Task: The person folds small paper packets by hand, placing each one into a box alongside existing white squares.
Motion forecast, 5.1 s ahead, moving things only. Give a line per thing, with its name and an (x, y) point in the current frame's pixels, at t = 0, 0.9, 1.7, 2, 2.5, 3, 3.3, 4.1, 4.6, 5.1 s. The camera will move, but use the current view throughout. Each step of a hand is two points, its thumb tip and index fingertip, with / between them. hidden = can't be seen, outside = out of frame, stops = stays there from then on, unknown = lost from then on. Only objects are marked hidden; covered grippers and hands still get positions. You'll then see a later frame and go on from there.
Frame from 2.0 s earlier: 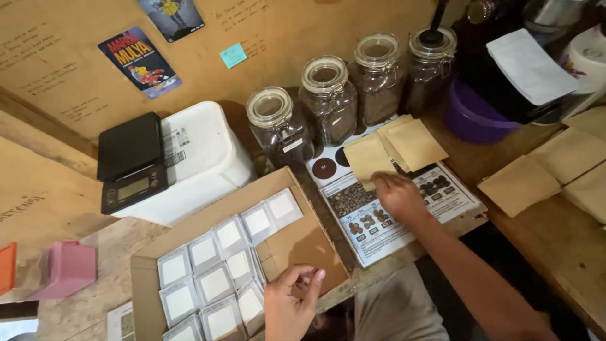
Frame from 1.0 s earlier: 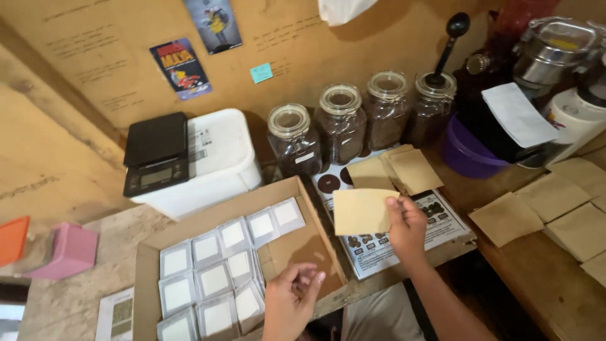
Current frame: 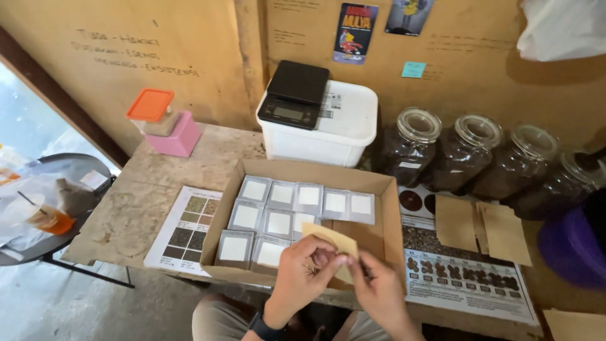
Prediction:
brown paper envelope: (331, 246) (319, 247) (316, 237) (325, 252) (312, 261) (311, 265) (316, 262) (323, 254) (300, 244) (257, 219)
left hand: (347, 260)/(335, 255) (334, 257)/(332, 260) (331, 255)/(329, 261) (337, 266)/(336, 271) (288, 246)/(285, 212) (306, 250)/(293, 208) (310, 253)/(293, 208) (317, 258)/(307, 213) (286, 243)/(279, 206) (224, 217)/(242, 199)
right hand: (346, 265)/(340, 252) (338, 266)/(330, 246) (342, 265)/(339, 258) (345, 269)/(343, 261) (344, 287)/(340, 280) (317, 293)/(319, 277) (317, 287)/(321, 270) (321, 287)/(330, 257) (312, 290)/(316, 275) (345, 218)/(343, 209)

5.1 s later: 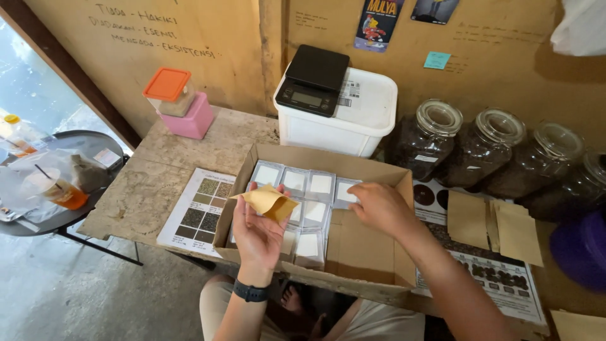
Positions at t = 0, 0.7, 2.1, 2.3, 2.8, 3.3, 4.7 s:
brown paper envelope: (268, 203) (270, 199) (268, 199) (269, 199) (271, 198) (271, 200) (284, 207)
white drip coffee sachet: (347, 192) (345, 188) (309, 220) (308, 220) (300, 219) (302, 219) hidden
left hand: (236, 198)/(254, 183) (238, 194)/(258, 178) (241, 199)/(256, 182) (246, 199)/(256, 185) (248, 199)/(256, 181) (248, 200)/(259, 183) (261, 204)/(271, 182)
right hand: (355, 207)/(353, 197) (349, 202)/(348, 198) (314, 222)/(311, 220) (315, 225)/(314, 223) (317, 221)/(308, 219) (313, 222)/(309, 213) (301, 231)/(300, 217)

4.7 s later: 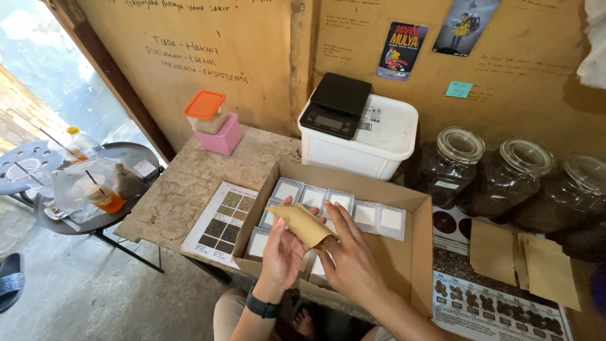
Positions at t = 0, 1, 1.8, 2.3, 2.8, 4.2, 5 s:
brown paper envelope: (303, 224) (347, 246) (380, 273) (451, 319) outside outside outside
left hand: (282, 219)/(292, 199) (332, 255)/(327, 249) (371, 290)/(366, 287) (393, 301)/(393, 294) (372, 276)/(370, 268) (378, 282)/(378, 276) (375, 286)/(376, 274)
right hand: (318, 248)/(318, 234) (375, 255)/(382, 247) (410, 313)/(413, 322) outside outside outside (481, 282)/(475, 261)

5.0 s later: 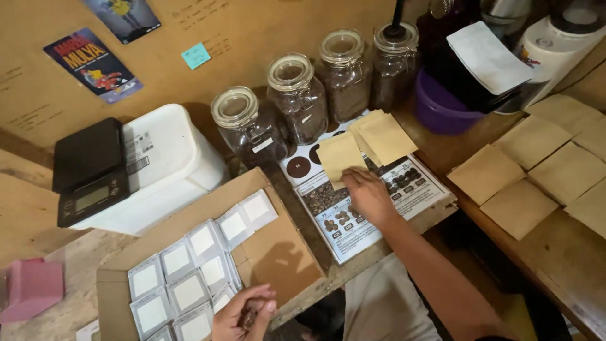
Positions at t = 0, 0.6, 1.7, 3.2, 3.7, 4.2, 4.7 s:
brown paper envelope: (342, 159) (358, 158) (257, 288) (200, 325) (208, 326) (204, 327) (195, 326)
left hand: (272, 300)/(269, 286) (275, 305)/(270, 288) (244, 311)/(246, 326) (225, 324)/(226, 339) (227, 325)/(228, 337) (218, 325)/(224, 330) outside/(173, 315)
right hand: (361, 191)/(343, 180) (384, 164)/(384, 159) (275, 274)/(273, 259) (233, 329)/(215, 315) (237, 340)/(237, 333) (232, 334)/(224, 322) (250, 318)/(250, 324)

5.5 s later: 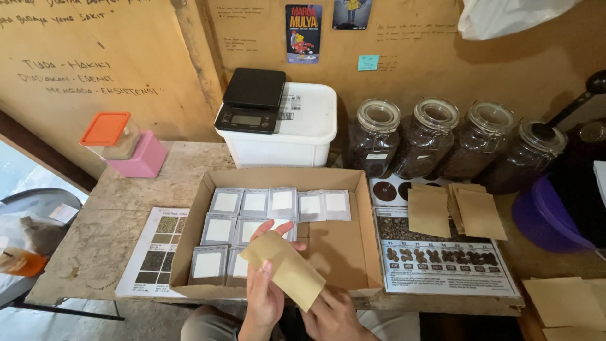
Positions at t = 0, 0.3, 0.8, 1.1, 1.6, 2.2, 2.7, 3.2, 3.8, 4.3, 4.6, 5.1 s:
brown paper envelope: (283, 269) (286, 274) (286, 276) (293, 271) (295, 273) (286, 270) (236, 247) (232, 244) stops
white drip coffee sachet: (311, 205) (311, 205) (311, 205) (311, 205) (311, 205) (311, 205) (311, 205) (307, 204) (309, 203) (319, 183) (303, 198) (263, 252)
left hand: (269, 260)/(273, 223) (276, 262)/(277, 224) (275, 267)/(275, 229) (273, 272)/(277, 226) (279, 269)/(273, 224) (274, 268)/(266, 221) (197, 243)/(219, 225) stops
right hand: (304, 300)/(301, 289) (305, 302)/(302, 297) (296, 304)/(294, 287) (294, 302)/(298, 282) (297, 304)/(302, 283) (297, 314)/(302, 298) (316, 220)/(324, 220) (306, 217)/(307, 211) (314, 212)/(314, 212) (332, 176)/(320, 172) (305, 199)/(302, 186) (276, 254)/(276, 255)

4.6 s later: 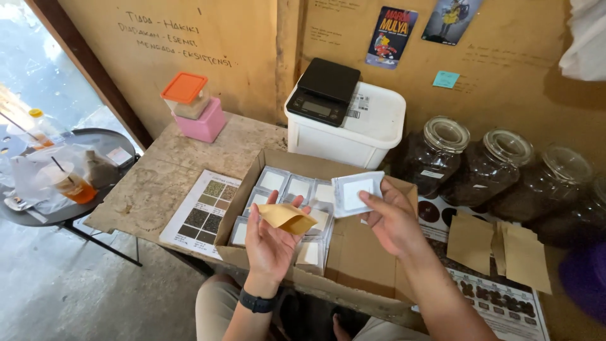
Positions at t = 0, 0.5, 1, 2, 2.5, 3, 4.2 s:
brown paper envelope: (285, 217) (282, 216) (284, 215) (284, 217) (286, 221) (286, 223) (357, 267)
white drip coffee sachet: (358, 193) (317, 233) (308, 236) (306, 234) (301, 241) hidden hidden
left hand: (253, 207)/(278, 194) (254, 209)/(276, 196) (253, 210)/(273, 195) (256, 210)/(273, 195) (259, 212)/(278, 195) (259, 214)/(278, 198) (356, 282)/(357, 262)
right hand: (362, 194)/(359, 181) (328, 238)/(331, 239) (330, 245)/(330, 249) (321, 232)/(312, 230) (312, 241)/(310, 237) (299, 255)/(303, 231) (393, 283)/(395, 273)

